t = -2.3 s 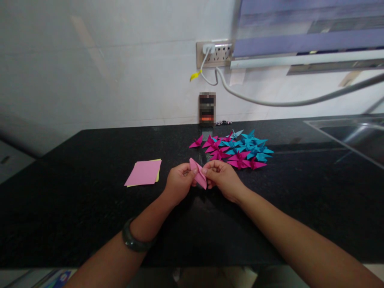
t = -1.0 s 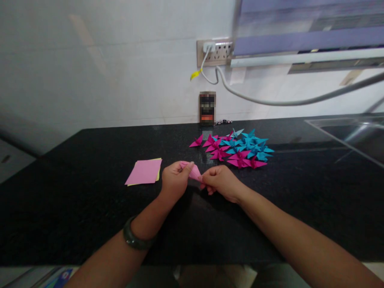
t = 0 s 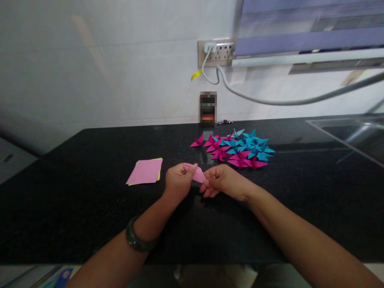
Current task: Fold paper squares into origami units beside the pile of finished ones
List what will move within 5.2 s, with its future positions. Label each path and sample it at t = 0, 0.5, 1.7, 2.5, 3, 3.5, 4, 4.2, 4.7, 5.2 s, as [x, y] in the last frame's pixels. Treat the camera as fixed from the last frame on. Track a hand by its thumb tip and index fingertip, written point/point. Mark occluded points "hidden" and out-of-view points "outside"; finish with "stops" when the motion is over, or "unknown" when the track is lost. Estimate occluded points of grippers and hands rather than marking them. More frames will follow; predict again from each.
partly folded light pink origami paper: [197, 175] [199, 174] [202, 171] [204, 169] [201, 166] stops
left hand: [197, 165]/[197, 171] [201, 166]/[201, 174] [205, 169]/[208, 171] [207, 176]/[210, 174] [201, 174]/[205, 174] [202, 173]/[206, 173] [203, 171]/[207, 169] stops
right hand: [203, 185]/[203, 188] [199, 178]/[205, 182] [204, 172]/[205, 168] [212, 163]/[208, 161] [209, 164]/[207, 164] [207, 164]/[205, 165] [209, 165]/[206, 168] [208, 169]/[203, 170] [209, 164]/[204, 162] [209, 165]/[209, 167]

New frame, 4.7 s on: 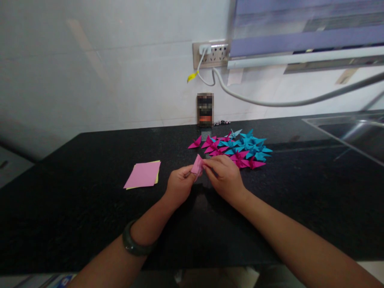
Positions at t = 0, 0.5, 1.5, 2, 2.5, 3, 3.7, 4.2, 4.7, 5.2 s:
left hand: [199, 171]/[203, 170] [200, 173]/[205, 169] [205, 176]/[207, 172] [205, 176]/[207, 175] [199, 174]/[201, 166] [200, 174]/[201, 165] [193, 163]/[198, 169] [194, 163]/[195, 173] [195, 165]/[195, 170] [202, 170]/[203, 171]
right hand: [206, 166]/[202, 163] [207, 167]/[206, 169] [205, 174]/[202, 174] [202, 172]/[201, 173] [196, 182]/[195, 178] [200, 178]/[193, 178] [200, 177]/[194, 172] [197, 180]/[195, 182] [197, 179]/[194, 179] [206, 170]/[208, 177]

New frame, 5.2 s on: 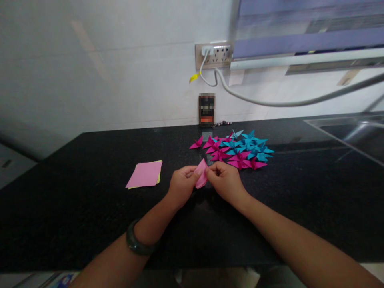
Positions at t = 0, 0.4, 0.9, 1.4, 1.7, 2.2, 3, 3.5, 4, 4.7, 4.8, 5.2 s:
partly folded light pink origami paper: [201, 174] [198, 174] [200, 174] [203, 183] [198, 172] [203, 171] [203, 171] [202, 171] [204, 172] [205, 173] [205, 174] [203, 179]
left hand: [204, 171]/[205, 171] [201, 170]/[202, 174] [201, 170]/[202, 175] [206, 173]/[199, 174] [199, 166]/[191, 171] [205, 171]/[207, 174] [202, 173]/[206, 170] [204, 171]/[207, 175] [205, 172]/[209, 174] [209, 178]/[211, 180] [210, 181]/[211, 182] [210, 180]/[209, 188]
right hand: [208, 170]/[210, 177] [204, 170]/[203, 175] [202, 171]/[203, 172] [204, 173]/[205, 175] [200, 178]/[203, 169] [207, 168]/[208, 174] [214, 164]/[210, 165] [208, 170]/[204, 164] [209, 169]/[206, 164] [209, 168]/[206, 165] [209, 169]/[205, 166] [206, 175]/[201, 172]

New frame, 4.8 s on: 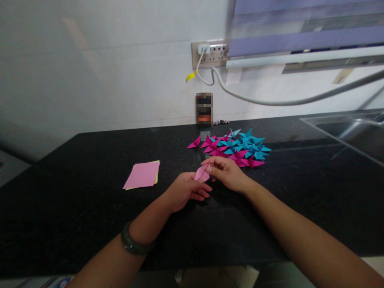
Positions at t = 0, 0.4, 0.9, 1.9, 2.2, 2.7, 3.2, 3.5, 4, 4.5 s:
partly folded light pink origami paper: [202, 174] [201, 178] [199, 175] [198, 171] [197, 167] [197, 167] [198, 170] [200, 174] stops
left hand: [208, 180]/[209, 182] [207, 180]/[207, 187] [207, 175]/[206, 185] [205, 173]/[203, 182] [200, 171]/[197, 178] [199, 173]/[197, 176] [204, 173]/[203, 182] [205, 176]/[203, 185] [206, 174]/[205, 185] [208, 177]/[204, 187]
right hand: [206, 169]/[202, 166] [204, 175]/[199, 172] [204, 171]/[201, 172] [205, 168]/[203, 170] [206, 166]/[204, 168] [207, 168]/[206, 167] [202, 168]/[201, 170] [203, 169]/[205, 173] [200, 171]/[201, 170] [203, 167]/[209, 175]

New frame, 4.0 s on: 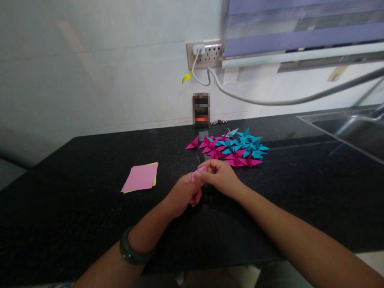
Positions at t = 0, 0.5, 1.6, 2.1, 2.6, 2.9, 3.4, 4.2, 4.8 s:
left hand: [204, 175]/[203, 185] [206, 178]/[203, 188] [207, 178]/[206, 185] [205, 177]/[204, 177] [202, 176]/[203, 184] [202, 175]/[202, 177] [197, 174]/[193, 167] [200, 174]/[200, 173] [200, 174]/[201, 172]
right hand: [198, 173]/[199, 170] [201, 168]/[207, 176] [201, 168]/[207, 173] [200, 172]/[202, 174] [202, 162]/[209, 177] [202, 167]/[204, 171] [199, 171]/[203, 181] [202, 171]/[199, 171] [202, 172]/[203, 173]

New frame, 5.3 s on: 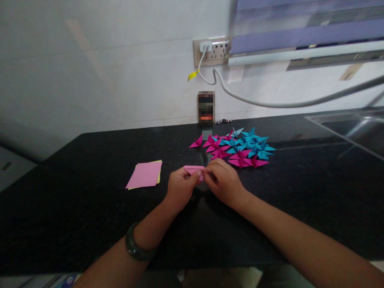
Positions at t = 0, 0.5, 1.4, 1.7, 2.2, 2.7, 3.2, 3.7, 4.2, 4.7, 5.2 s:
right hand: [207, 172]/[204, 178] [205, 169]/[206, 171] [205, 172]/[206, 179] [203, 174]/[205, 182] [205, 171]/[205, 175] [203, 169]/[205, 172] [204, 173]/[200, 175] [205, 172]/[205, 179] [204, 175]/[201, 179] [208, 168]/[206, 168] [205, 170]/[205, 170]

